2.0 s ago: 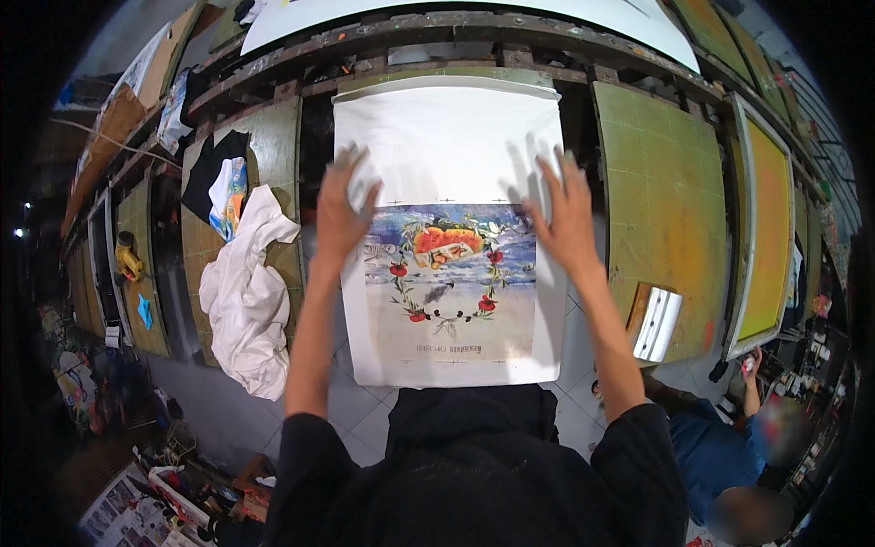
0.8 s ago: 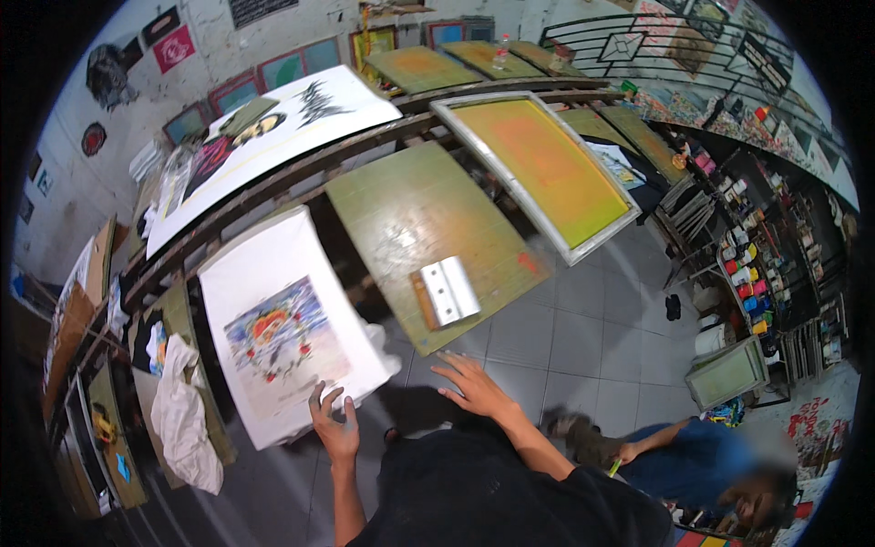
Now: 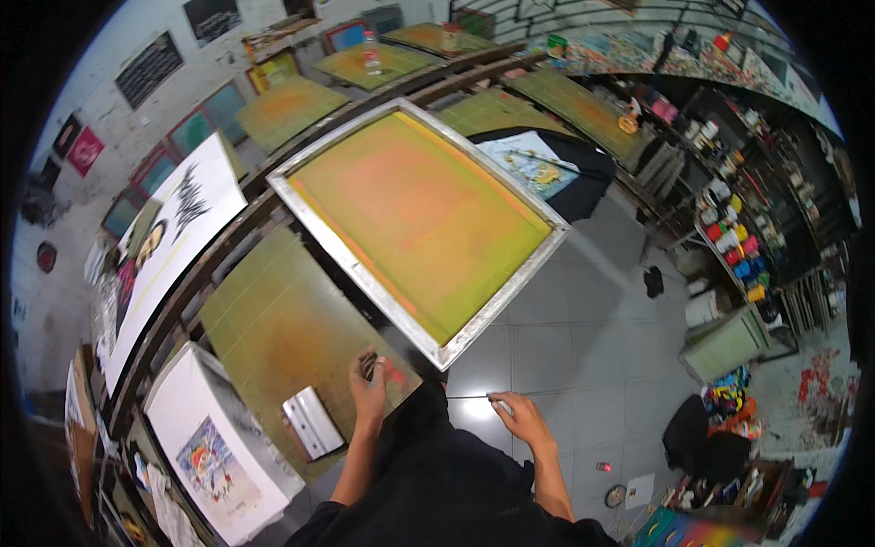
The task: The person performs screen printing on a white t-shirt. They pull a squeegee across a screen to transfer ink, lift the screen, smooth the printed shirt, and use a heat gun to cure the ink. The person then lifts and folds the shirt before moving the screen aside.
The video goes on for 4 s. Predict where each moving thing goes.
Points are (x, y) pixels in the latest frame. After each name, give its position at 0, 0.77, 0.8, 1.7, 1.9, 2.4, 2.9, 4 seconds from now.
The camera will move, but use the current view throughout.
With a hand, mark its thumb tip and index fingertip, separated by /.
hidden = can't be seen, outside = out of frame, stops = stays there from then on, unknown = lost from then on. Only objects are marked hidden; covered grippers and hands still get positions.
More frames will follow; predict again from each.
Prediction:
yellow-orange mesh printing screen: (417, 223) (416, 224) (416, 224) (416, 228) (415, 229) (414, 233) (413, 222) (671, 301)
left hand: (380, 360)/(375, 353) (387, 317)/(369, 324) (386, 316)/(371, 323) (394, 321)/(355, 318) (392, 326)/(354, 326) (387, 337)/(351, 328) (377, 362)/(337, 349) (609, 354)/(617, 326)
right hand: (497, 404)/(494, 394) (657, 344)/(670, 351) (667, 343)/(679, 353) (589, 302)/(608, 306) (553, 276)/(578, 275) (542, 245)/(560, 251) (560, 274)/(565, 279) (662, 428)/(657, 432)

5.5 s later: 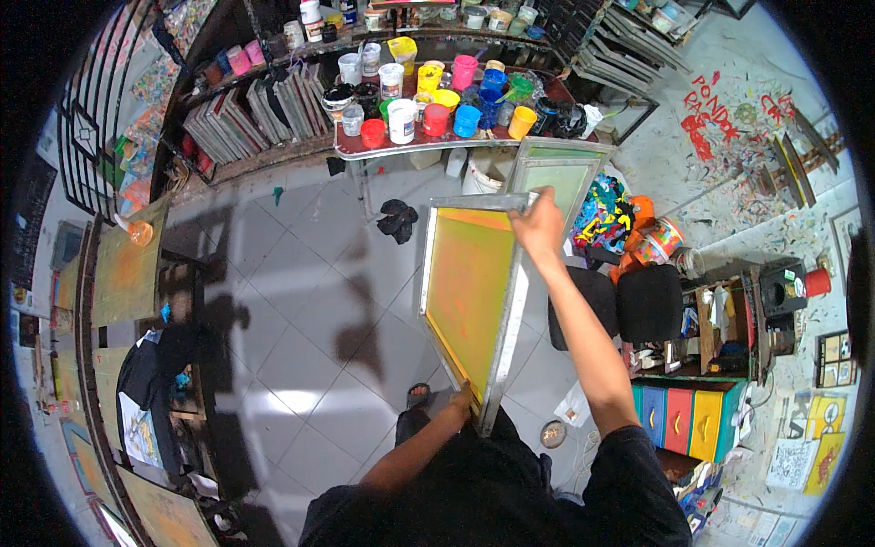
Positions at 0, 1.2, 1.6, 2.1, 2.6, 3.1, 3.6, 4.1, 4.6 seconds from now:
yellow-orange mesh printing screen: (472, 298) (429, 205) (428, 200) (429, 193) (433, 190) (434, 205) (434, 199) (434, 185) (440, 184)
left hand: (484, 387)/(487, 389) (471, 262)/(474, 270) (453, 212)/(461, 217) (469, 184)/(468, 190) (466, 193)/(468, 202) (452, 208)/(450, 216) (449, 201)/(445, 207) (445, 174)/(423, 156) (450, 179)/(423, 163)
right hand: (510, 213)/(538, 198) (461, 192)/(449, 170) (454, 177)/(437, 160) (448, 174)/(430, 159) (456, 172)/(440, 158) (461, 182)/(444, 171) (460, 180)/(444, 170) (460, 172)/(443, 156) (470, 186)/(458, 163)

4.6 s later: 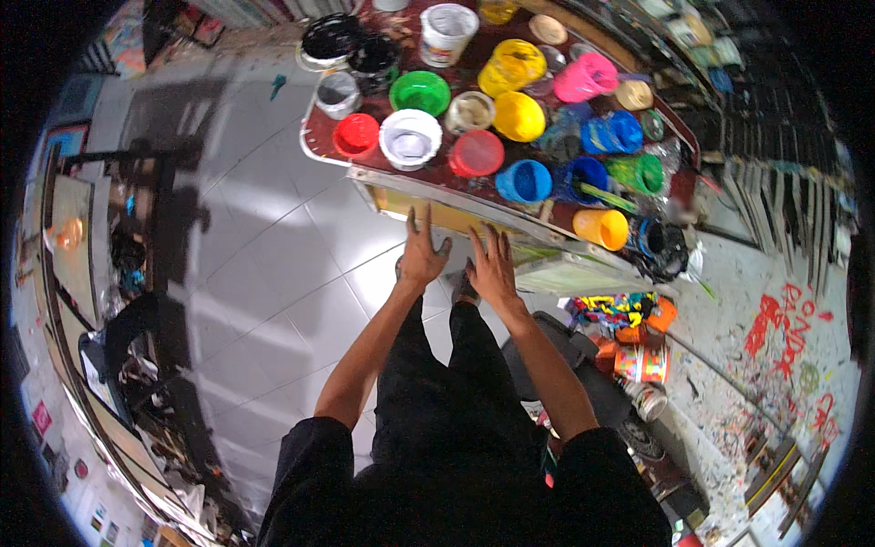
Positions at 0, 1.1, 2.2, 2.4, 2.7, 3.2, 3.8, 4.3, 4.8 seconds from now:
yellow-orange mesh printing screen: (444, 215) (430, 183) stops
pale green printing screen with lettering: (571, 276) (579, 290) (510, 364) (472, 381) (435, 392) (334, 470) (282, 504) (237, 513) (223, 533)
left hand: (448, 242)/(423, 200) (470, 390)/(458, 381) (444, 434)/(442, 425) (429, 436)/(429, 428) (415, 429)/(415, 418) (329, 484)/(335, 451) (285, 502)/(280, 492) (261, 517)/(260, 502) (259, 545)/(258, 540)
right hand: (468, 266)/(472, 227) (587, 272)/(585, 260) (539, 370)/(538, 356) (528, 379)/(532, 363) (502, 382)/(506, 356) (387, 466)/(371, 457) (308, 529)/(297, 528) (236, 531)/(236, 534) (217, 538)/(219, 544)

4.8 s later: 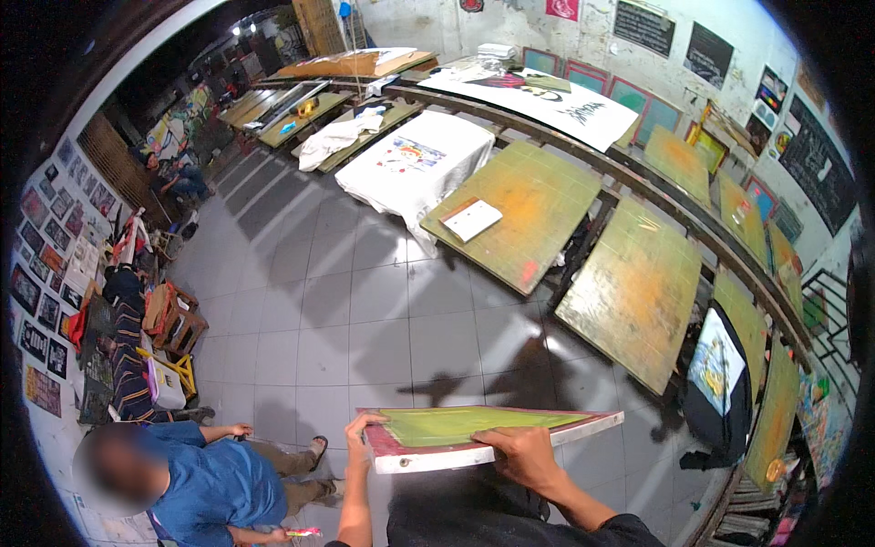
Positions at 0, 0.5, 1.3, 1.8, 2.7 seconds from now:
pale green printing screen with lettering: (472, 431) (374, 321) (340, 135) (380, 132) (402, 111)
left hand: (377, 425)/(382, 420) (312, 327)/(307, 326) (261, 132)/(266, 145) (331, 113)/(337, 124) (349, 146)/(370, 163)
right hand: (498, 452)/(478, 438) (373, 307)/(361, 284) (422, 191)/(421, 191) (436, 167)/(450, 175) (439, 77)/(458, 55)

